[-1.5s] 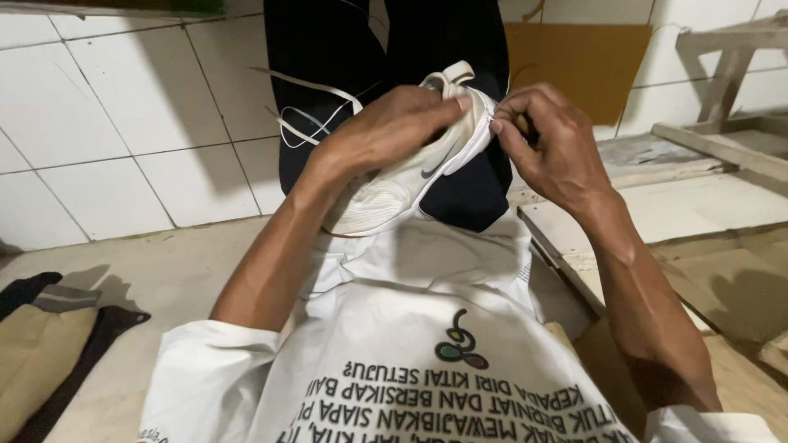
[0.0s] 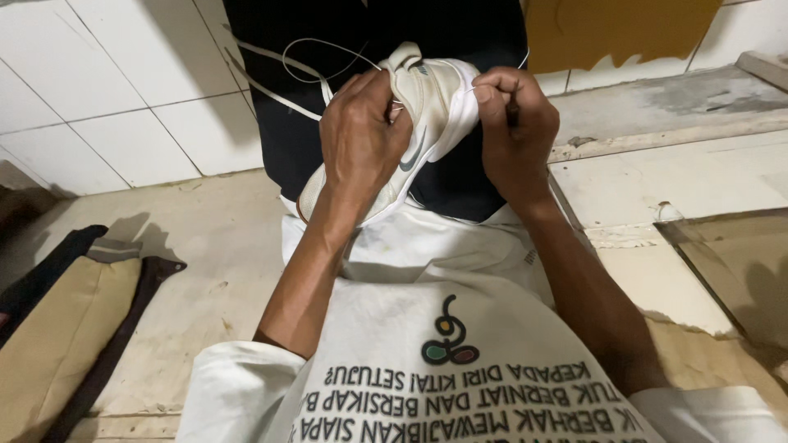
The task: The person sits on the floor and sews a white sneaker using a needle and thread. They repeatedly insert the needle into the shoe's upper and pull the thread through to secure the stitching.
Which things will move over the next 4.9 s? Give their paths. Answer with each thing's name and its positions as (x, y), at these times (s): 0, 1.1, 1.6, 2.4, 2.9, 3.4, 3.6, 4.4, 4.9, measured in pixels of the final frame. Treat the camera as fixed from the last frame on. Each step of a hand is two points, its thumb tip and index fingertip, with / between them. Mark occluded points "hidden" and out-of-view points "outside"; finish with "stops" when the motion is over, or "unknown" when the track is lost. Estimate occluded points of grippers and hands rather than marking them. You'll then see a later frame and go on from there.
white sneaker: (421, 129) (354, 196) (313, 205) (316, 202) (312, 203) (314, 200) (314, 200) (319, 200) (321, 207)
wooden-handled sewing awl: (505, 101) (469, 156) (488, 138) (410, 212) (406, 210) stops
white sewing thread: (323, 47) (402, 168) stops
left hand: (391, 104)/(384, 118) (381, 171)/(360, 180) (340, 212)/(331, 217) (333, 210)/(341, 201) (335, 209)/(343, 201) (334, 207)/(339, 202) (336, 207)/(338, 205) (342, 209)/(344, 213) (351, 217)/(346, 226)
right hand: (488, 88)/(482, 87) (443, 145)/(445, 141) (477, 153)/(474, 123) (404, 218)/(383, 194) (402, 212)/(379, 192) (403, 210)/(379, 191) (402, 211)/(378, 191) (411, 208)/(379, 190) (416, 214)/(391, 202)

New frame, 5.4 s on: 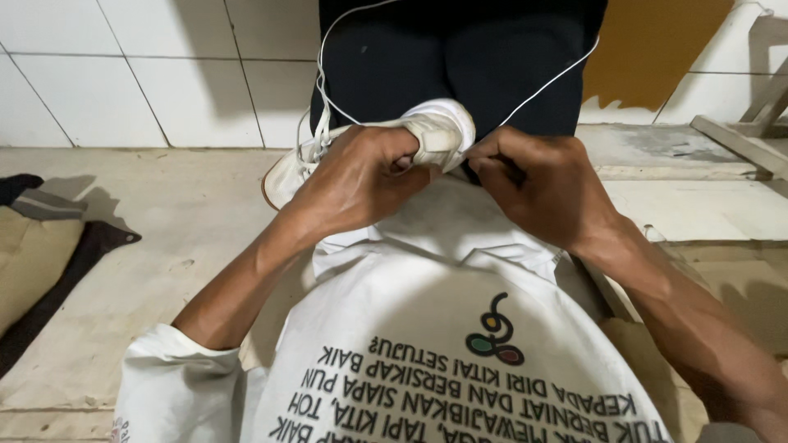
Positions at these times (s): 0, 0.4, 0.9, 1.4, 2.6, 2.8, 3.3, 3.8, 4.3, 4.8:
white sneaker: (388, 145) (382, 151) (391, 129) (374, 142) (400, 133) (401, 133) (405, 130) stops
wooden-handled sewing awl: (492, 166) (479, 161) (480, 142) (485, 138) (483, 148) (481, 150) (477, 135) (480, 132) (485, 139) (479, 142)
white sewing thread: (542, 90) (542, 90) (550, 71) (568, 47) (561, 71) (561, 70) (560, 73) (555, 75) stops
left hand: (434, 172)/(408, 181) (430, 169)/(403, 181) (419, 160)/(398, 160) (308, 111)/(293, 104) (409, 144)/(396, 158) (405, 148)/(392, 157) (413, 147)/(398, 156) (419, 144)/(403, 152) (401, 137)/(387, 150) (401, 129)/(386, 146)
right hand: (480, 161)/(469, 167) (460, 154)/(458, 160) (453, 141)/(456, 138) (459, 139)/(469, 136) (453, 149)/(456, 133) (450, 151)/(454, 133) (454, 148)/(443, 90) (458, 139)/(453, 89) (456, 138)/(467, 78) (455, 143)/(453, 87)

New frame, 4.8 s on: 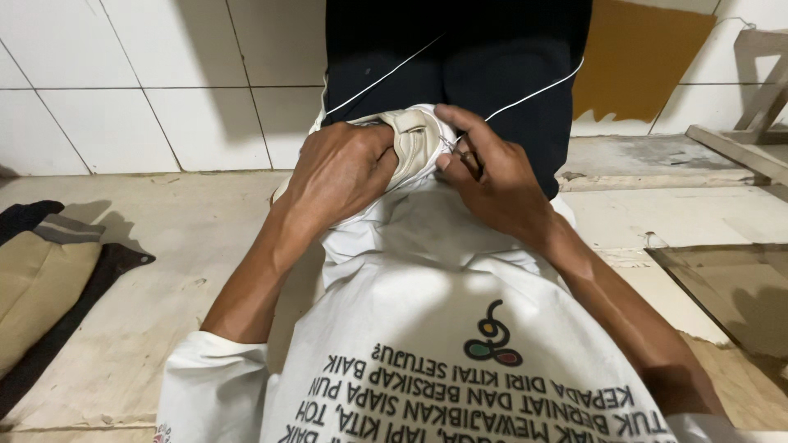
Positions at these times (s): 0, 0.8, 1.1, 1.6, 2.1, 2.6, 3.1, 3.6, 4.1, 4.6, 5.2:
white sneaker: (400, 148) (392, 146) (393, 147) (390, 147) (391, 149) (353, 138) (364, 147) (427, 170) (368, 180) (344, 235) (308, 210)
wooden-handled sewing awl: (468, 159) (498, 156) (512, 151) (483, 152) (715, 113) (631, 132) (501, 163) (552, 107) (484, 96) hidden hidden
white sewing thread: (527, 98) (472, 128) (472, 124) (469, 124) (535, 105) (521, 109) (465, 130) (472, 104) (424, 91) (364, 146) (271, 125)
left hand: (394, 149)/(381, 165) (373, 137)/(368, 157) (373, 137)/(366, 157) (372, 134)/(366, 155) (360, 135)/(343, 159) (314, 145)/(313, 157) (330, 142)/(341, 158) (401, 160)/(424, 159) (287, 121)/(305, 105) (190, 27)/(225, 74) outside/(172, 22)
right hand: (446, 160)/(441, 109) (485, 164)/(485, 127) (492, 157)/(497, 137) (457, 153)/(462, 139) (715, 72)/(731, 71) (713, 142)/(718, 143) (498, 147)/(469, 137) (494, 98)/(507, 86) (415, 84)/(435, 82) (360, 156)/(369, 161) (309, 171)/(322, 167)

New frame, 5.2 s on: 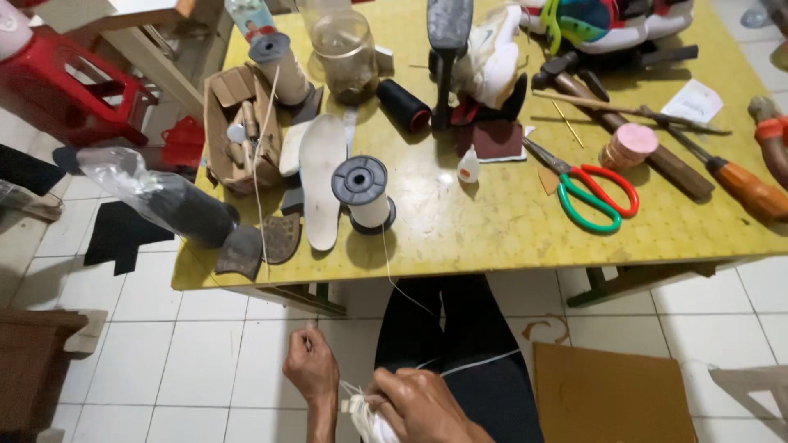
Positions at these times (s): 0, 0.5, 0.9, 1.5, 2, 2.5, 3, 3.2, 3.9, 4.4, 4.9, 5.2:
white sneaker: (367, 418) (427, 399) (433, 398) (461, 334) (466, 347) (471, 346) (472, 349) (472, 349) (472, 350) (480, 358) (480, 354) (469, 357)
wooden-handled sewing awl: hidden (474, 352) (492, 350) (534, 328) (553, 369) (557, 391) (515, 374) (515, 373) (516, 374) (528, 385) (524, 378) (559, 375)
white sewing thread: (351, 388) (349, 342) (464, 350) (502, 320) (513, 358) (502, 363) (495, 364) (493, 364) (393, 364) (394, 368) (391, 364) (371, 353)
left hand: (309, 326)/(316, 344) (330, 354)/(318, 347) (415, 371)/(422, 375) (475, 343)/(468, 359) (469, 346)/(464, 358) (478, 344)/(455, 355) (479, 345)/(475, 360) (479, 345)/(480, 358) (480, 349)/(458, 361) (491, 364)/(498, 370) (493, 364)/(499, 362) (483, 376)/(507, 374)
right hand: (370, 399)/(376, 400) (446, 347)/(445, 345) (467, 342)/(471, 339) (510, 312)/(515, 311) (538, 358)/(541, 359) (554, 381)/(555, 352) (511, 382)/(501, 359) (512, 380)/(501, 360) (513, 380)/(503, 361) (525, 381)/(520, 381) (516, 375)/(517, 374) (537, 382)/(547, 370)

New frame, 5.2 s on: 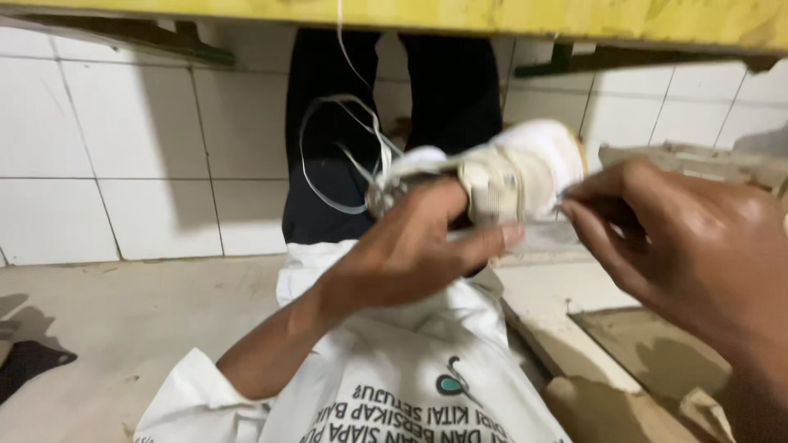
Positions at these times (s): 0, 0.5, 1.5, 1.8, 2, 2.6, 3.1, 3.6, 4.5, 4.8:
white sneaker: (480, 182) (436, 213) (427, 187) (442, 198) (450, 199) (451, 199) (450, 199) (450, 202) (455, 211) (451, 215)
wooden-handled sewing awl: (597, 212) (526, 226) (516, 190) (536, 209) (542, 212) (544, 216) (541, 218) (542, 218) (554, 223) (547, 223)
white sewing thread: (308, 166) (301, 173) (375, 192) (410, 219) (420, 217) (429, 216) (320, 164) (319, 165) (313, 169) (312, 164)
left hand: (514, 225)/(525, 206) (454, 266)/(445, 226) (376, 204)/(369, 190) (379, 224)/(378, 232) (386, 209)/(387, 224) (402, 203)/(409, 204) (466, 218)/(475, 201) (451, 213)/(454, 212) (456, 229)/(455, 224) (451, 229)/(449, 224)
right hand: (561, 216)/(577, 201) (501, 237)/(506, 221) (490, 203)/(499, 190) (513, 217)/(521, 204) (518, 221)/(525, 207) (518, 223)/(525, 211) (513, 226)/(518, 210) (514, 223)/(520, 212) (527, 235)/(529, 220) (521, 233)/(525, 219)

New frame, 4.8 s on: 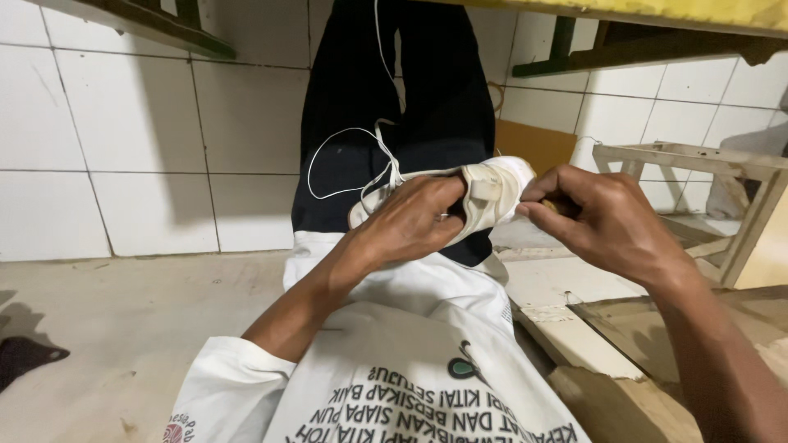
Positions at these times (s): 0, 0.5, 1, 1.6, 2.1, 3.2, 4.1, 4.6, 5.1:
white sneaker: (456, 201) (441, 202) (440, 189) (451, 190) (434, 179) (429, 167) (443, 154) (382, 136) (348, 114)
wooden-handled sewing awl: (550, 207) (522, 209) (544, 193) (527, 193) (517, 187) (546, 197) (581, 171) (573, 184) (486, 170)
white sewing thread: (318, 150) (315, 150) (313, 146) (319, 144) (392, 195) (507, 183) (508, 162) (495, 178) (461, 149)
left hand: (455, 215)/(453, 210) (443, 222)/(440, 217) (441, 211)/(432, 207) (435, 213)/(443, 204) (372, 200)/(378, 215) (445, 183)/(427, 167) (459, 174)/(432, 183) (412, 176)/(403, 189) (426, 165)/(395, 198)
right hand: (525, 217)/(529, 203) (516, 217)/(495, 157) (504, 208)/(520, 138) (507, 205)/(499, 137) (481, 202)/(476, 141) (524, 206)/(519, 161) (538, 170)/(548, 142) (528, 179)/(525, 197) (448, 169)/(464, 145)

